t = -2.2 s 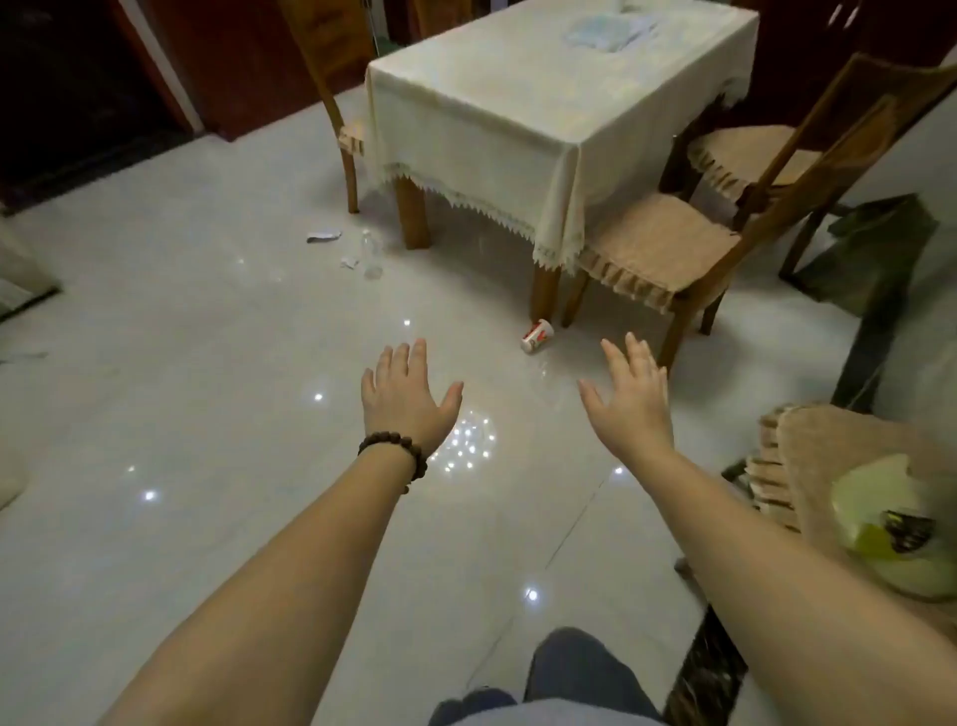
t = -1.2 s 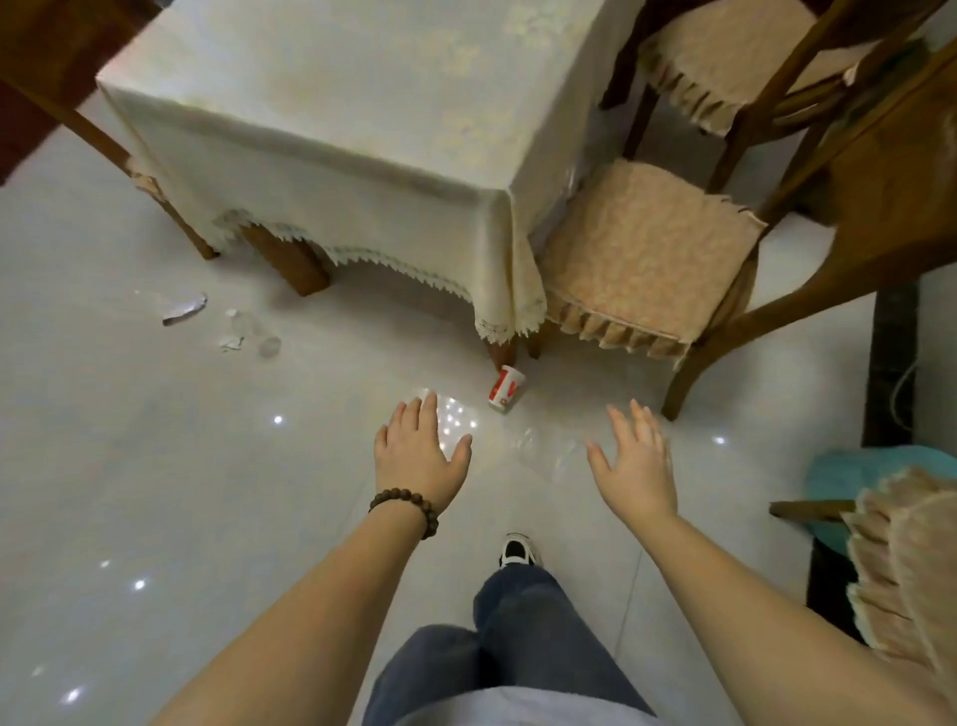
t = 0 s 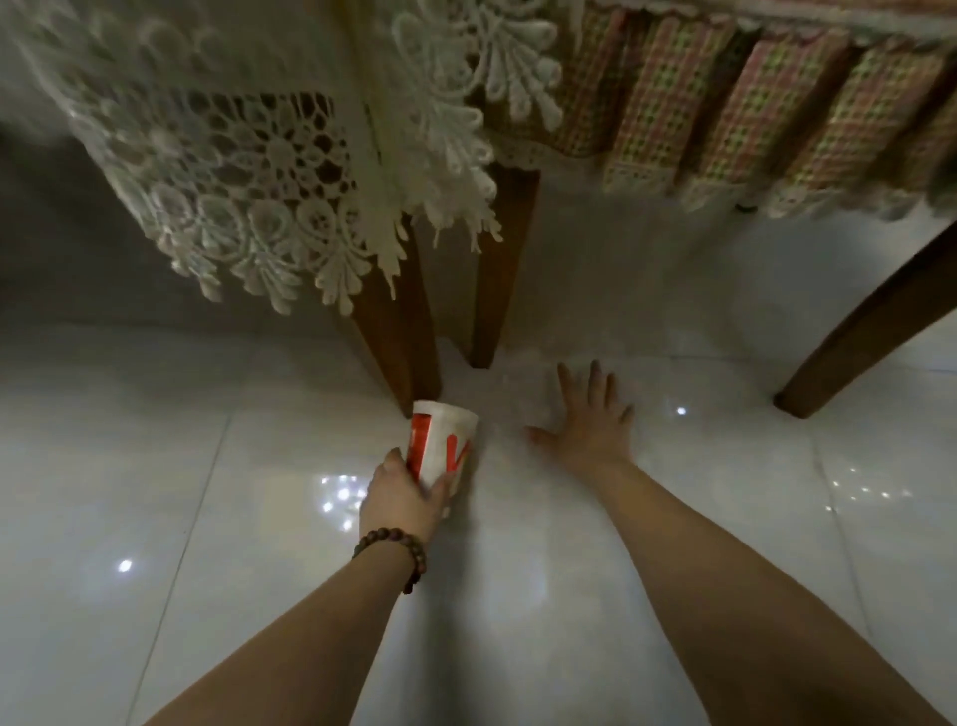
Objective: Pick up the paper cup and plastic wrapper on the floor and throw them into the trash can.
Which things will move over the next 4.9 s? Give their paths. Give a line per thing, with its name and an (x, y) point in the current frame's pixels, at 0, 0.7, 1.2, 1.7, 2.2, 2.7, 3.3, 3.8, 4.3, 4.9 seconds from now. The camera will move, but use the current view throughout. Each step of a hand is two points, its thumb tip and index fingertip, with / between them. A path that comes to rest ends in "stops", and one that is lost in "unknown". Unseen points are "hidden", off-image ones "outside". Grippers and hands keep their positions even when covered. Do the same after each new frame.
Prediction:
red and white paper cup: (440, 443) (323, 459) hidden hidden hidden hidden hidden hidden hidden outside
clear plastic wrapper: (541, 401) (520, 425) hidden hidden hidden hidden hidden hidden hidden outside
left hand: (454, 467)/(411, 452) (364, 511)/(305, 503) unknown
right hand: (526, 423)/(564, 363) (586, 479)/(587, 465) unknown

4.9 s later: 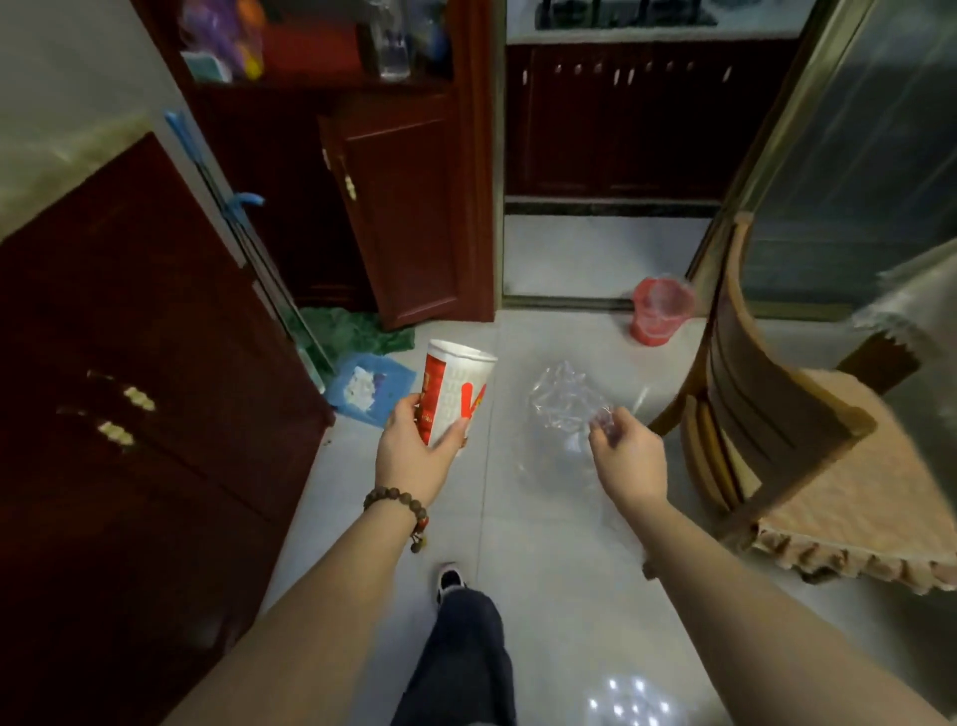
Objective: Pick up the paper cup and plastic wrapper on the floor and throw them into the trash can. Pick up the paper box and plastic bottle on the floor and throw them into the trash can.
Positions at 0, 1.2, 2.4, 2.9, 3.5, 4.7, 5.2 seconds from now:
red and white paper cup: (453, 389) (650, 174) hidden hidden hidden hidden hidden
clear plastic wrapper: (567, 398) (699, 207) (679, 274) (658, 299) (664, 308) (664, 308) hidden
left hand: (465, 418)/(430, 397) (649, 180)/(637, 177) (658, 270)/(650, 265) (647, 273)/(644, 267) (660, 257)/(655, 251) (743, 185)/(769, 187) (642, 234)/(674, 250)
right hand: (595, 423)/(600, 437) (704, 202)/(703, 209) (682, 275)/(681, 276) (658, 296)/(663, 300) (662, 274)/(678, 277) (722, 201)/(741, 217) (598, 245)/(587, 264)

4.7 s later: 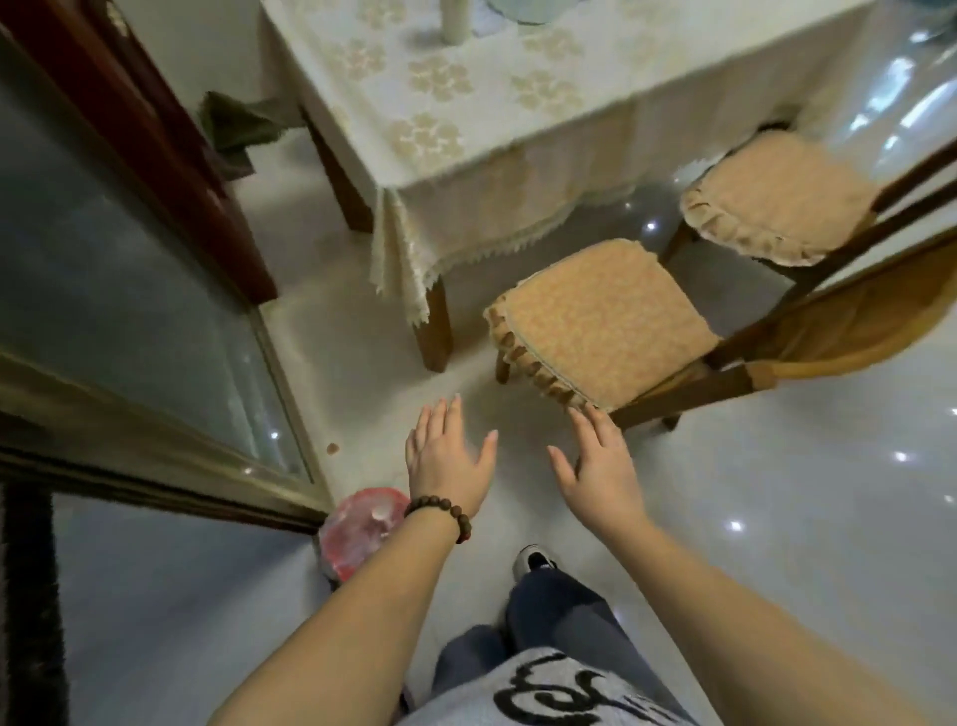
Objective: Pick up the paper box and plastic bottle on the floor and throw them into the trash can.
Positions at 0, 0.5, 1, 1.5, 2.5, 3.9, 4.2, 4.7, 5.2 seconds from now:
left hand: (489, 426)/(452, 390) (780, 531)/(756, 466) outside outside outside outside outside outside (836, 238)/(842, 259)
right hand: (551, 444)/(573, 406) (838, 607)/(883, 599) outside outside outside outside outside (928, 74)/(905, 80) (811, 187)/(796, 189)

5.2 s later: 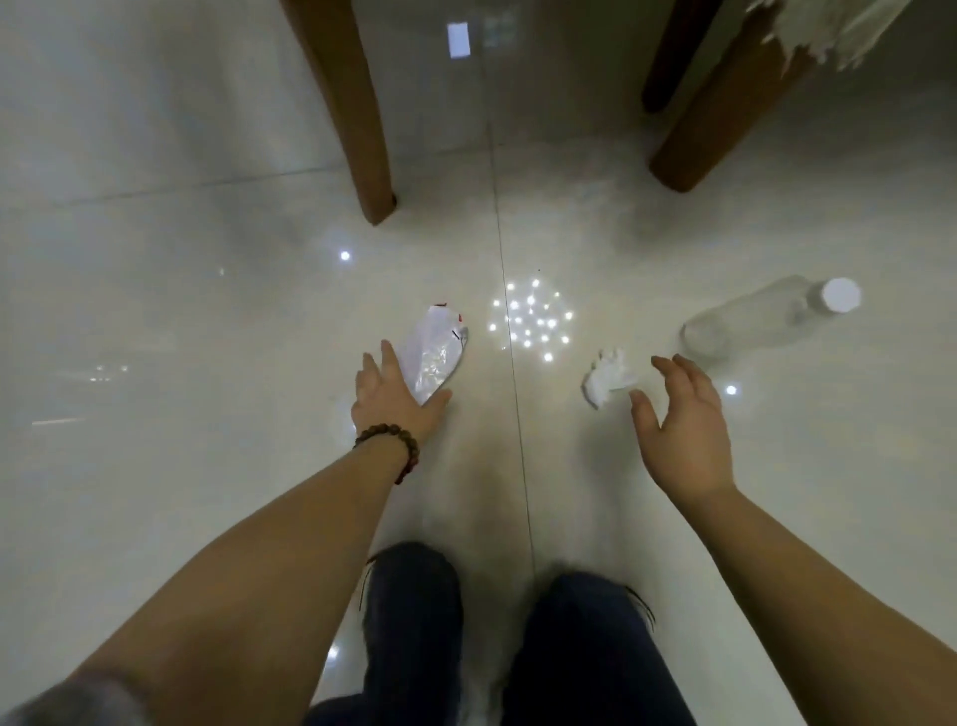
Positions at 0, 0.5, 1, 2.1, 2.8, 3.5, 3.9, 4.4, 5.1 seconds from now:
flattened white paper box: (434, 350) (530, 331) (606, 328) (595, 293) hidden hidden hidden hidden hidden
crumpled white tissue: (606, 377) (606, 377) (606, 377) (609, 306) hidden hidden hidden hidden hidden
left hand: (448, 387)/(382, 342) (516, 380)/(510, 347) (652, 407)/(614, 312) (620, 304)/(612, 284) unknown
right hand: (638, 392)/(656, 359) (667, 411)/(685, 378) (726, 439)/(745, 406) (761, 308)/(821, 250) unknown

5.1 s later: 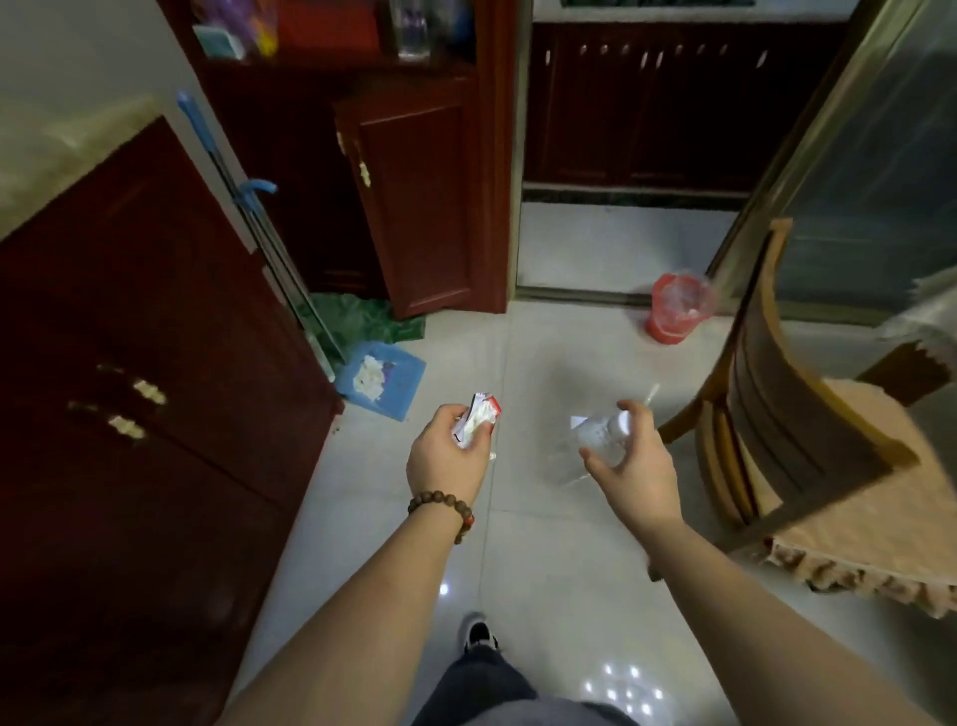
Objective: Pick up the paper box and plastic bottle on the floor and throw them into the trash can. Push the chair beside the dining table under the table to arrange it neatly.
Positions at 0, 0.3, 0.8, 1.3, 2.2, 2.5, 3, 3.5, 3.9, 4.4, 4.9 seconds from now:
flattened white paper box: (477, 418) (514, 320) (597, 210) (665, 199) (679, 305) (661, 305) stops
crumpled white tissue: (476, 427) (514, 306) (604, 184) hidden hidden hidden hidden hidden hidden hidden hidden
clear plastic bottle with white cap: (591, 445) (597, 333) (663, 204) (720, 194) (723, 271) (717, 258) (695, 283) stops
left hand: (488, 420)/(476, 418) (522, 301)/(513, 301) (610, 182)/(603, 182) (678, 170)/(673, 170) (694, 287)/(690, 283) (684, 262)/(679, 262) (665, 260)/(662, 255) (680, 251)/(676, 247) (722, 195)/(718, 191) (750, 145)/(753, 145) (749, 164)/(767, 161)
right hand: (585, 449)/(616, 406) (596, 338)/(628, 304) (664, 205)/(696, 184) (719, 192)/(752, 184) (721, 270)/(746, 268) (713, 257)/(738, 255) (684, 279)/(710, 282) (697, 270)/(723, 271) (748, 197)/(774, 200) (773, 142)/(802, 152) (762, 171)/(794, 182)

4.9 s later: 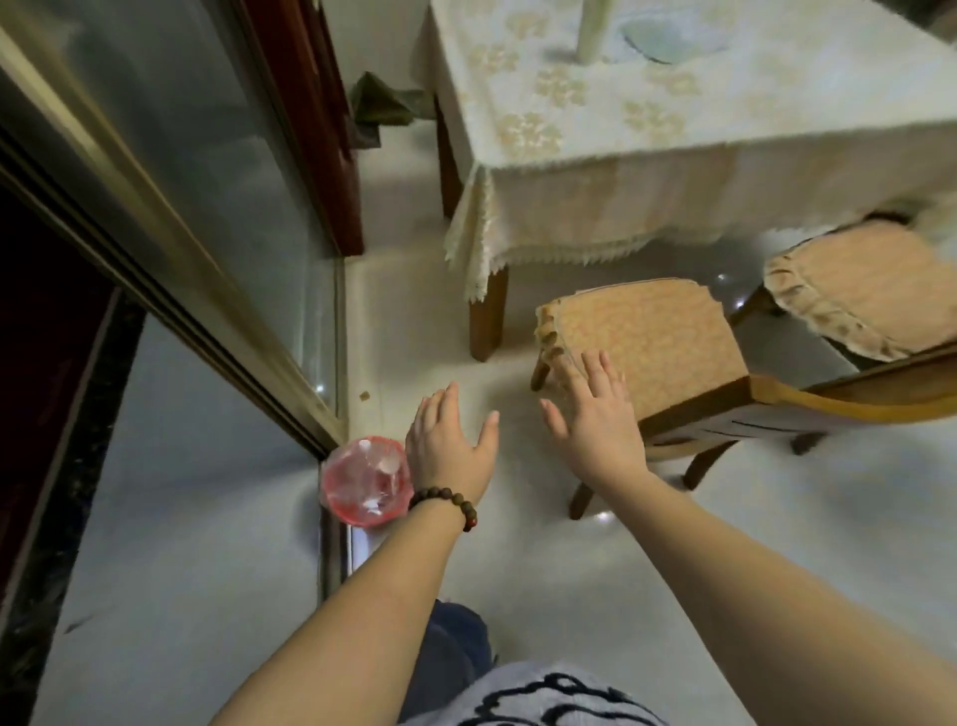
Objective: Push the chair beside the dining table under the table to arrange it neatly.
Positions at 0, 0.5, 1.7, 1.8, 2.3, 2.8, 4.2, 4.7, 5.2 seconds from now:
wooden chair with peach cushion: (665, 367) (665, 367) (665, 367) (854, 351) (832, 315) (726, 247) (658, 157) (663, 146) (660, 143)
left hand: (490, 410)/(452, 381) (839, 543)/(768, 480) (868, 429)/(825, 402) (839, 417)/(821, 405) (802, 374)/(780, 365) (688, 286)/(678, 280) (626, 157)/(611, 153) (630, 138)/(571, 120) (625, 137)/(572, 122)
right hand: (544, 394)/(568, 353) outside (943, 403)/(907, 373) (948, 400)/(935, 392) (913, 355)/(910, 357) (801, 266)/(801, 266) (700, 142)/(701, 146) (722, 132)/(733, 129) (723, 122)/(733, 126)

